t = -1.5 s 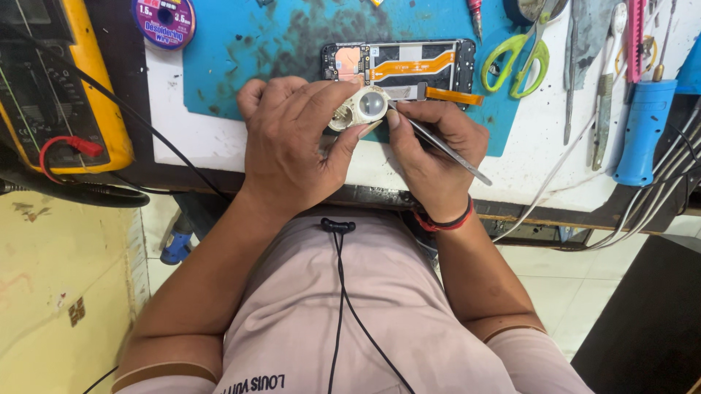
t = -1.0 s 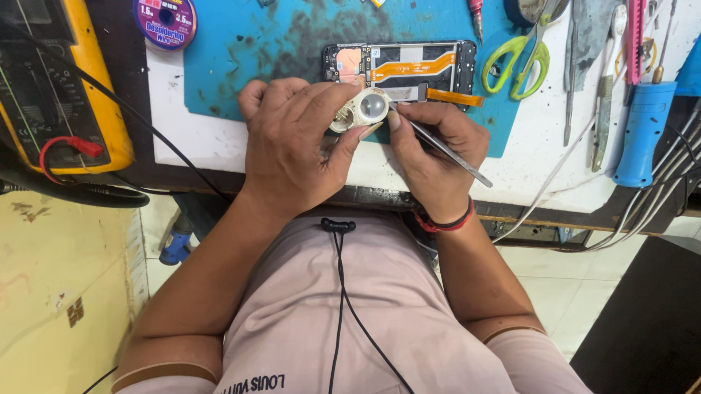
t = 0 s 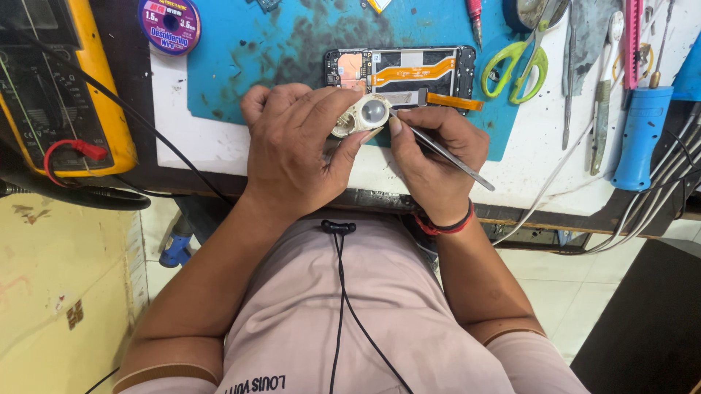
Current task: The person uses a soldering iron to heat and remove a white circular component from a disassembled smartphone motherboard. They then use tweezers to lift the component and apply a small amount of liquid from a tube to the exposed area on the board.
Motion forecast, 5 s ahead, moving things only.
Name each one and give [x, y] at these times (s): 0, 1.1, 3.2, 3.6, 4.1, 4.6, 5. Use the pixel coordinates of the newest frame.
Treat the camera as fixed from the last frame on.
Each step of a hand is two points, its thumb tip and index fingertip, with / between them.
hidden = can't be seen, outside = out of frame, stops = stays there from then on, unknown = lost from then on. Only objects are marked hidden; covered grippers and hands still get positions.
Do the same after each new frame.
white folding magnifier loupe: [363, 115] [359, 113] [252, 56] stops
metal tweezers: [442, 150] [441, 148] [478, 146] [422, 156] [423, 169] [428, 183] [430, 179]
translucent flux syringe tube: hidden hidden hidden [300, 107] [310, 111] [317, 116] [320, 112]
right hand: [396, 120]/[404, 114] [396, 118]/[404, 114] [445, 136]/[457, 111] [379, 149]/[384, 120] [366, 153]/[373, 132] [359, 154]/[368, 140] [360, 152]/[371, 141]

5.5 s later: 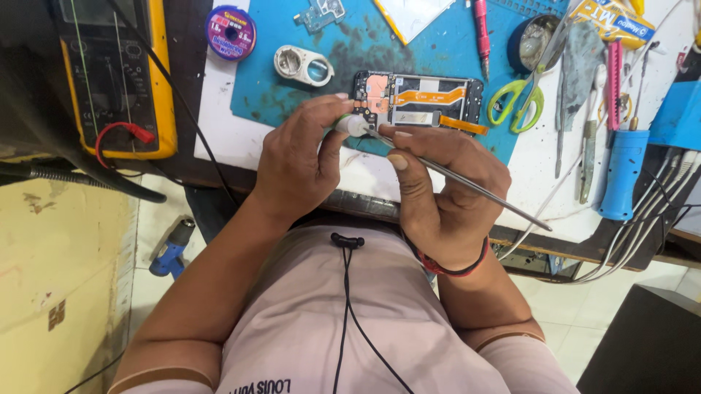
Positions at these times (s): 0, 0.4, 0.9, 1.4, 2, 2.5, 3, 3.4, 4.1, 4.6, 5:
metal tweezers: [457, 177] [458, 176] [457, 177] [457, 178] [456, 177] [487, 173] [448, 173] [432, 159] stops
right hand: [391, 150]/[401, 141] [392, 149]/[402, 140] [392, 150]/[404, 140] [393, 150]/[403, 141] [393, 149]/[403, 139] [442, 158]/[448, 140] [424, 151]/[423, 138] [408, 141]/[413, 135] [409, 143]/[413, 135] stops

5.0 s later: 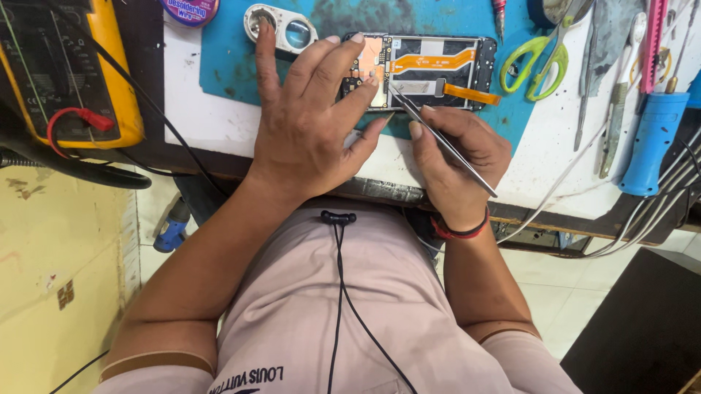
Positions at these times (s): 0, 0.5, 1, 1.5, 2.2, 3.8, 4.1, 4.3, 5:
metal tweezers: [442, 140] [440, 137] [448, 144] [446, 144] [447, 149] [571, 1] stops
dark gray soldering iron: hidden hidden hidden hidden hidden hidden [660, 60] [558, 163] [460, 172]
left hand: [374, 125]/[366, 91] [374, 126]/[366, 92] [374, 125]/[366, 91] [374, 124]/[368, 90] [374, 125]/[367, 92] [288, 289]/[271, 261] [307, 189]/[285, 167] [374, 144]/[369, 107] [367, 102]/[369, 95]

